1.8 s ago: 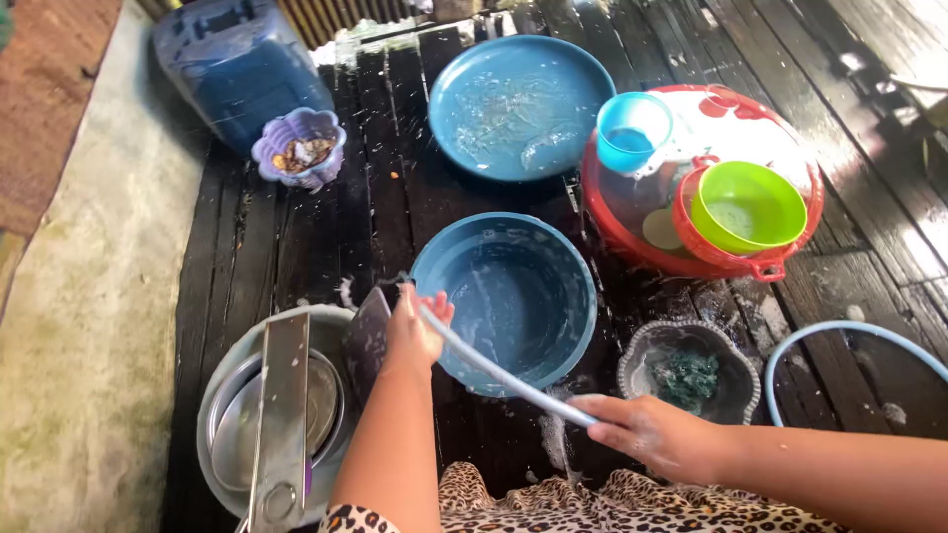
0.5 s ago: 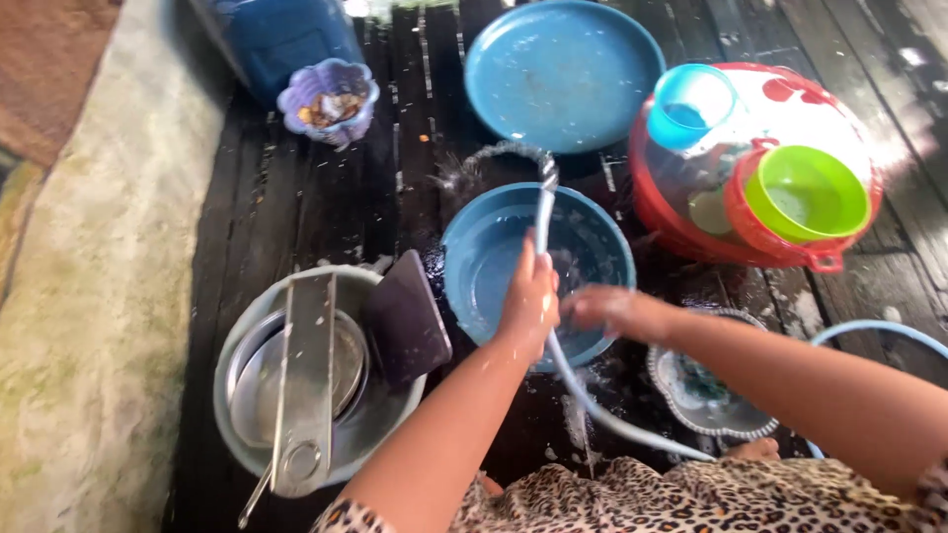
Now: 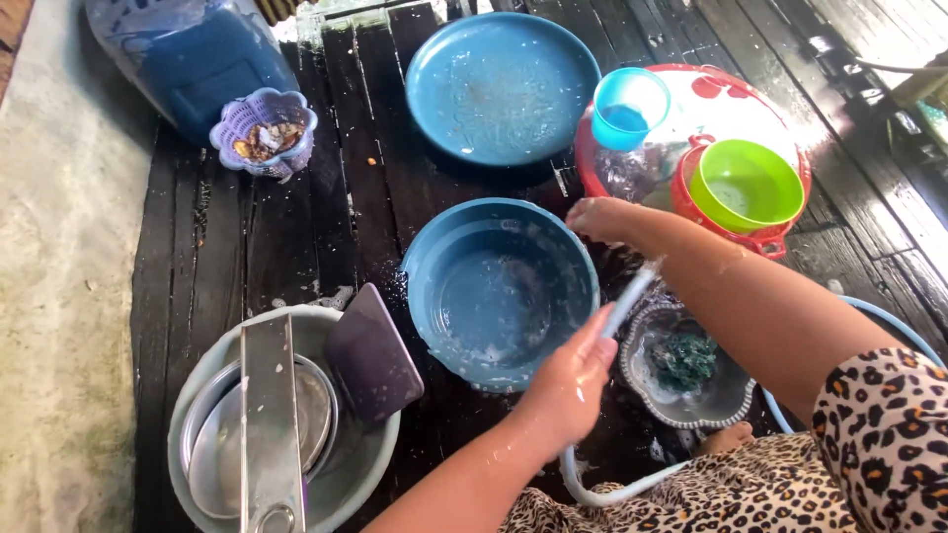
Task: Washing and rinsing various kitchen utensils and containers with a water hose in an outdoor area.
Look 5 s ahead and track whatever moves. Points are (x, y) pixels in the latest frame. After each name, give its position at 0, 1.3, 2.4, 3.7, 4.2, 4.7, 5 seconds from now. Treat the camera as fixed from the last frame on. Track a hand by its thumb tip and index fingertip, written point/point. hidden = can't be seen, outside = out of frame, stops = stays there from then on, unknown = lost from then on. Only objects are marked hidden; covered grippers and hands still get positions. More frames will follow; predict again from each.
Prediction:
light blue water hose: (610, 326) (566, 310) (520, 297) (630, 292) (658, 236) (666, 243) (664, 279)
left hand: (611, 345)/(614, 310) (576, 323)/(576, 298) (414, 280)/(430, 291) (484, 409)/(488, 379) (492, 406)/(491, 374) (497, 396)/(500, 372) (494, 397)/(497, 374)
right hand: (572, 234)/(568, 232) (567, 227)/(561, 231) (545, 310)/(524, 285) (672, 330)/(656, 289) (695, 278)/(690, 242) (700, 278)/(692, 243) (692, 297)/(678, 270)

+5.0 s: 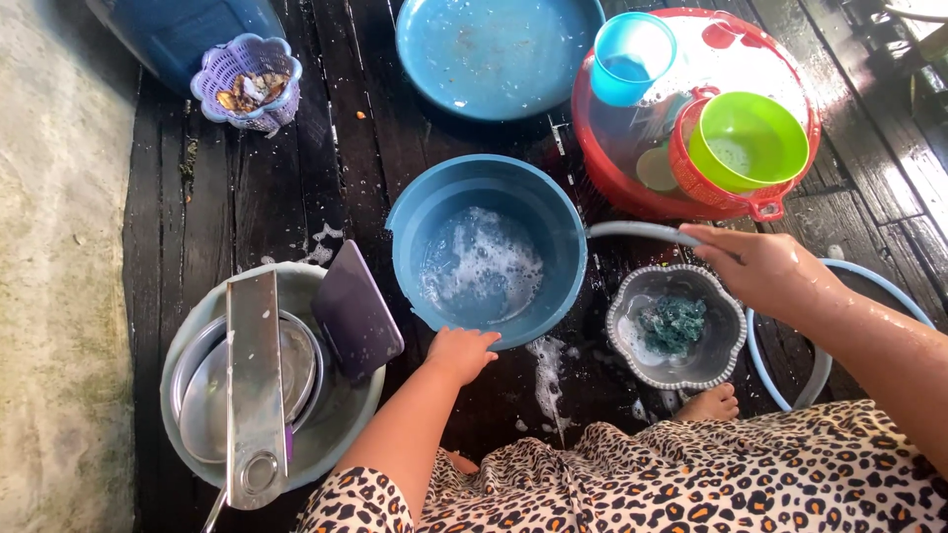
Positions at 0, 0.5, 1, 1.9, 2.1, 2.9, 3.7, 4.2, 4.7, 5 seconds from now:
light blue water hose: (670, 235) (607, 299) (618, 277) (658, 241) (684, 221) (705, 194) (657, 237) (678, 223) (713, 192) (671, 233)
blue basin with chipped rim: (486, 252) (483, 248) (485, 250) (486, 222) (502, 203) (510, 215) (459, 191) (466, 175) (509, 188) (530, 211)
left hand: (494, 358)/(497, 336) (519, 356)/(527, 320) (478, 358)/(470, 331) (492, 279)/(496, 271) (462, 229)/(455, 230) (389, 208)/(405, 225) (341, 259)/(376, 268) (344, 263)/(376, 258) (366, 200)/(399, 216) (427, 206)/(426, 216)
right hand: (698, 255)/(685, 226) (651, 313)/(634, 290) (667, 303)/(643, 270) (706, 267)/(689, 242) (736, 254)/(721, 222) (743, 242)/(731, 202) (705, 282)/(692, 242) (713, 260)/(701, 221) (748, 234)/(733, 200) (712, 274)/(696, 233)

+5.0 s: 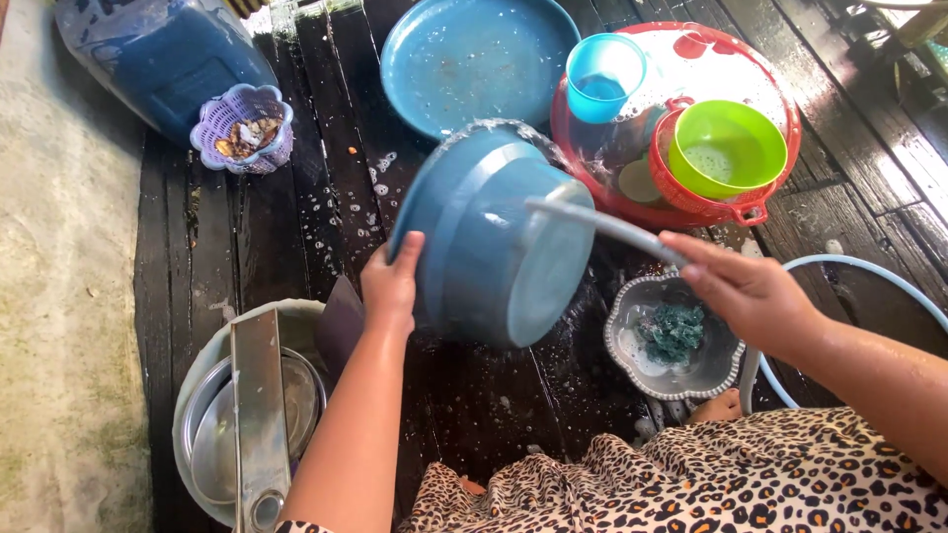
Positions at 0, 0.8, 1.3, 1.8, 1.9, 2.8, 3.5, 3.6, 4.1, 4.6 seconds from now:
light blue water hose: (644, 240) (600, 307) (639, 227) (650, 238) (646, 247) (615, 223) (555, 239) (551, 254) (567, 237) (598, 189)
blue basin with chipped rim: (489, 234) (448, 261) (464, 262) (468, 263) (467, 264) (451, 258) (444, 260) (443, 253) (439, 227) (440, 203)
left hand: (410, 232)/(414, 241) (477, 335)/(503, 317) (480, 357)/(514, 333) (479, 361)/(512, 339) (480, 359)/(510, 339) (458, 346)/(477, 333) (464, 345)/(482, 331) (467, 330)/(485, 319) (397, 227)/(397, 237) (306, 250)/(359, 266)
right hand: (687, 276)/(669, 238) (658, 331)/(623, 297) (686, 274)/(672, 232) (687, 273)/(671, 234) (684, 277)/(667, 242) (644, 235)/(629, 215) (600, 271)/(580, 233) (595, 282)/(571, 247) (607, 265)/(585, 228) (637, 235)/(628, 195)

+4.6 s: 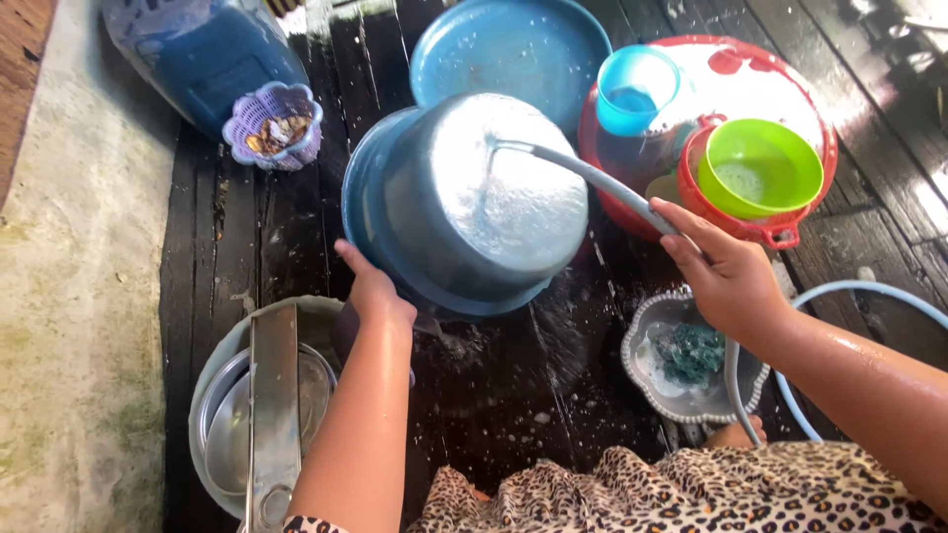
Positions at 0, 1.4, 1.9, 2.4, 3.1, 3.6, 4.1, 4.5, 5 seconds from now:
light blue water hose: (630, 198) (542, 252) (512, 249) (505, 272) (567, 234) (636, 265) (584, 326) (534, 308) (543, 283)
blue basin with chipped rim: (465, 204) (386, 172) (291, 187) (276, 241) (339, 201) (461, 219) (487, 242) stops
left hand: (332, 246)/(381, 263) (445, 273)/(451, 269) (377, 273)/(383, 264) (353, 283)/(350, 271) (265, 243)/(295, 251) (442, 250)/(419, 252) (468, 323)/(470, 314) (293, 448)/(291, 421) outside
right hand: (667, 246)/(660, 205) (611, 288)/(585, 253) (567, 279)/(543, 249) (563, 312)/(537, 269) (629, 284)/(611, 243) (695, 303)/(676, 267) (637, 360)/(615, 321) (598, 340)/(568, 302) (608, 314)/(580, 282)

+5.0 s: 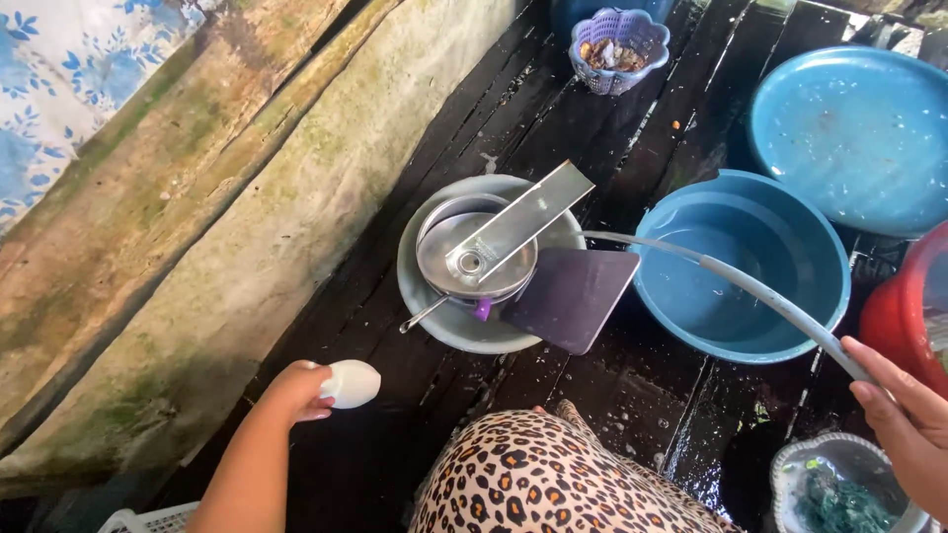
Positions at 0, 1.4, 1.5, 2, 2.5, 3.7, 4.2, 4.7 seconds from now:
light blue water hose: (807, 326) outside outside (930, 398) outside outside outside outside
white pump soap bottle: (344, 383) hidden hidden (809, 419) (809, 419) (823, 438) (842, 403) (859, 376)
left hand: (325, 371)/(324, 373) (759, 404)/(759, 402) (765, 402)/(768, 393) (747, 355)/(741, 306) (710, 360)/(747, 352) (756, 456)/(754, 419) (783, 423)/(801, 399) (819, 404)/(809, 375)
right hand: (857, 393)/(850, 349) outside outside outside outside outside outside outside

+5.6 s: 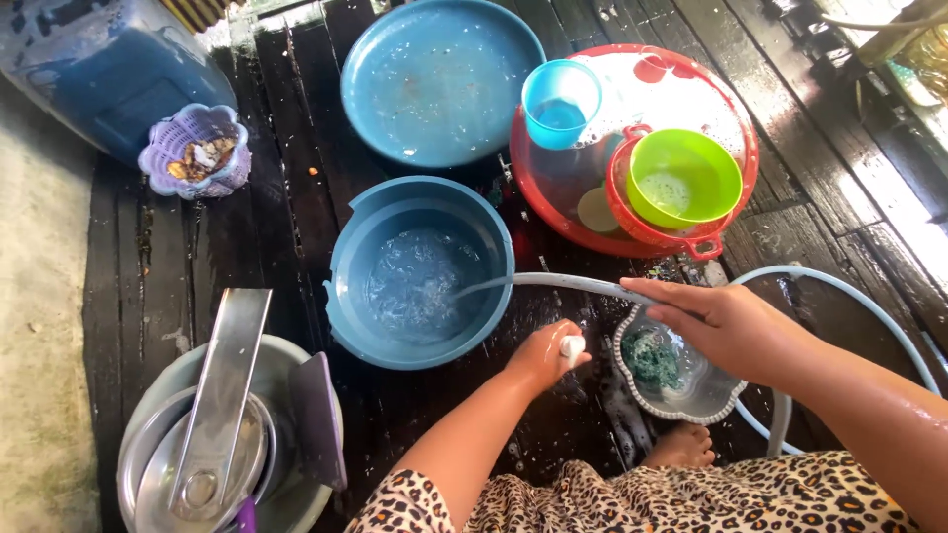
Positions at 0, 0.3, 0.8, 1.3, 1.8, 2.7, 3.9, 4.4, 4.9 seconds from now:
light blue water hose: (607, 289) (568, 304) (524, 328) (574, 253) (573, 240) (583, 248) hidden hidden (473, 244)
blue basin with chipped rim: (419, 272) (419, 272) (419, 272) (417, 268) (419, 268) (445, 226) outside outside outside
white pump soap bottle: (570, 348) (567, 341) (544, 344) stops
left hand: (587, 358)/(575, 336) (580, 355)/(567, 309) (426, 307)/(408, 311) (463, 364)/(471, 327) (447, 353)/(469, 328) (356, 213)/(370, 225) outside outside outside
right hand: (645, 320)/(623, 280) (622, 338)/(593, 299) (572, 353)/(540, 316) (609, 287)/(591, 247) (623, 295)/(608, 248) (629, 299)/(614, 252) unknown

